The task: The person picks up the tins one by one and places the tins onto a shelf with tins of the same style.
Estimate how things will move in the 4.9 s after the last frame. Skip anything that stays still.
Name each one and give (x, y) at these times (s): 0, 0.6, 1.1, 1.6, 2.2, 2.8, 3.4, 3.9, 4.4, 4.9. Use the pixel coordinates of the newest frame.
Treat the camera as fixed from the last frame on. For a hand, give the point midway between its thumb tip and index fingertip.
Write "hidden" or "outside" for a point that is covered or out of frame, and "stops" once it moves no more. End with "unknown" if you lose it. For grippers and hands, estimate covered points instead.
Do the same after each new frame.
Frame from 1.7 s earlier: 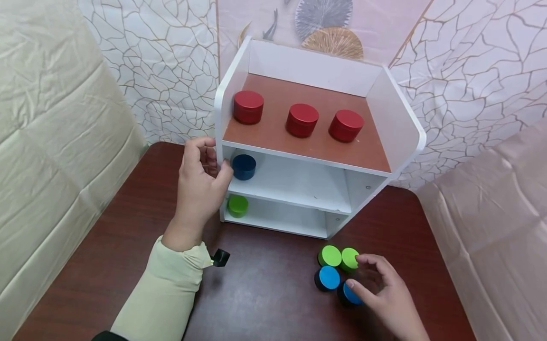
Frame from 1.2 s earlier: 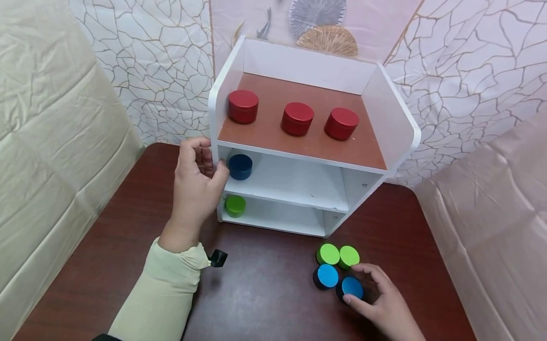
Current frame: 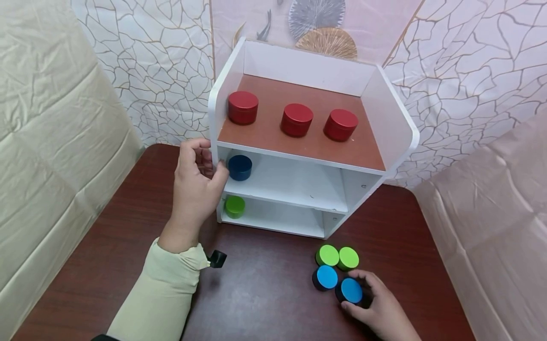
blue round tin: (349, 292) (350, 291) (352, 289) (353, 287) (345, 279) (335, 267) (330, 250) (326, 231) (317, 213) (310, 194)
right hand: (349, 288) (349, 288) (351, 287) (351, 283) (341, 275) (332, 263) (328, 246) (325, 228) (317, 211) (310, 193)

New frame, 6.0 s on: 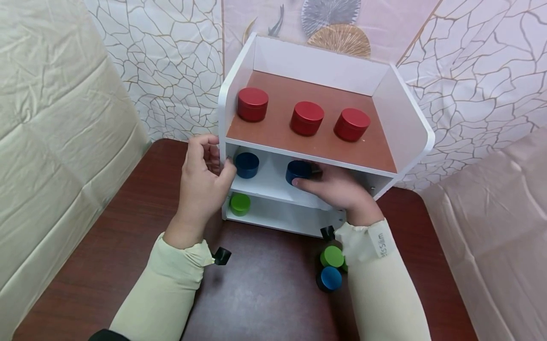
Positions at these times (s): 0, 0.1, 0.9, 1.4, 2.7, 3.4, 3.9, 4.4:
right hand: (301, 164) (301, 164) (295, 171) (294, 175) (310, 177) (315, 204) (319, 217) (328, 233)

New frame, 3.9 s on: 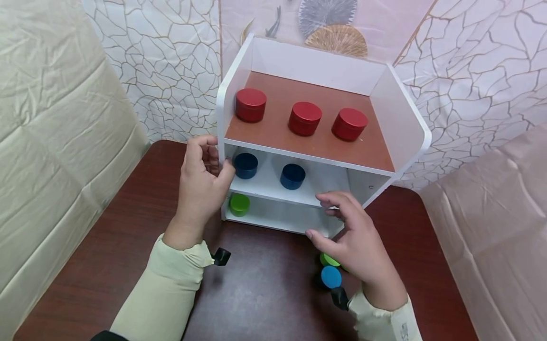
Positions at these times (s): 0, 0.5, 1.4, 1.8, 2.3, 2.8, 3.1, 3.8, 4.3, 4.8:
right hand: (317, 216) (327, 233) (337, 266) (338, 271) (336, 277) (335, 278) (334, 277) stops

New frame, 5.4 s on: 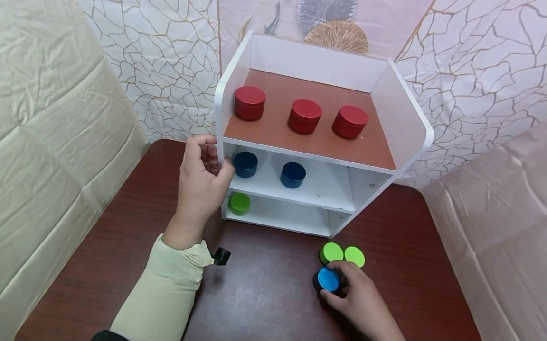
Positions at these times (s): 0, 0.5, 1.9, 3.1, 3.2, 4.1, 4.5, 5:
blue round tin: (327, 280) (325, 281) (319, 268) (327, 224) (328, 221) (331, 194) (329, 185) (325, 178)
right hand: (329, 278) (327, 278) (320, 265) (329, 222) (330, 218) (331, 194) (329, 180) (328, 168)

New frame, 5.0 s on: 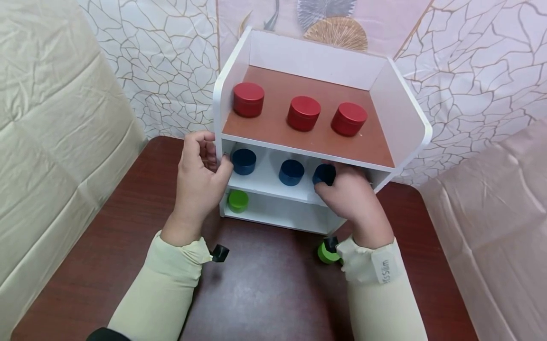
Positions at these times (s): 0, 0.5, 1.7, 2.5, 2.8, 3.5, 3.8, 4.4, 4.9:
right hand: (327, 166) (326, 163) (327, 163) (330, 180) (334, 192) (343, 216) (347, 223) (360, 233) (363, 242)

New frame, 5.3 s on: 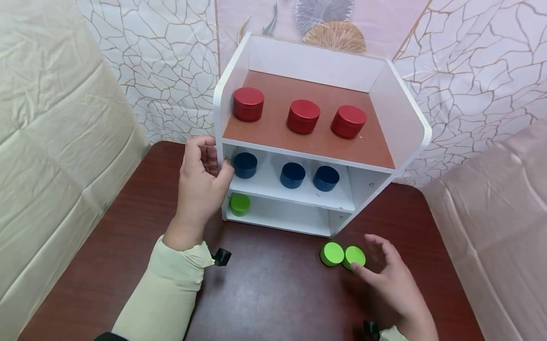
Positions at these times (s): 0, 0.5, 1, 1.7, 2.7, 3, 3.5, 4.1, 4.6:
lime green round tin: (354, 258) (354, 258) (354, 258) (354, 258) (354, 258) (357, 258) (360, 257) (352, 256) (336, 253)
right hand: (362, 249) (357, 252) (355, 254) (355, 255) (355, 255) (358, 254) (360, 253) (352, 251) (337, 250)

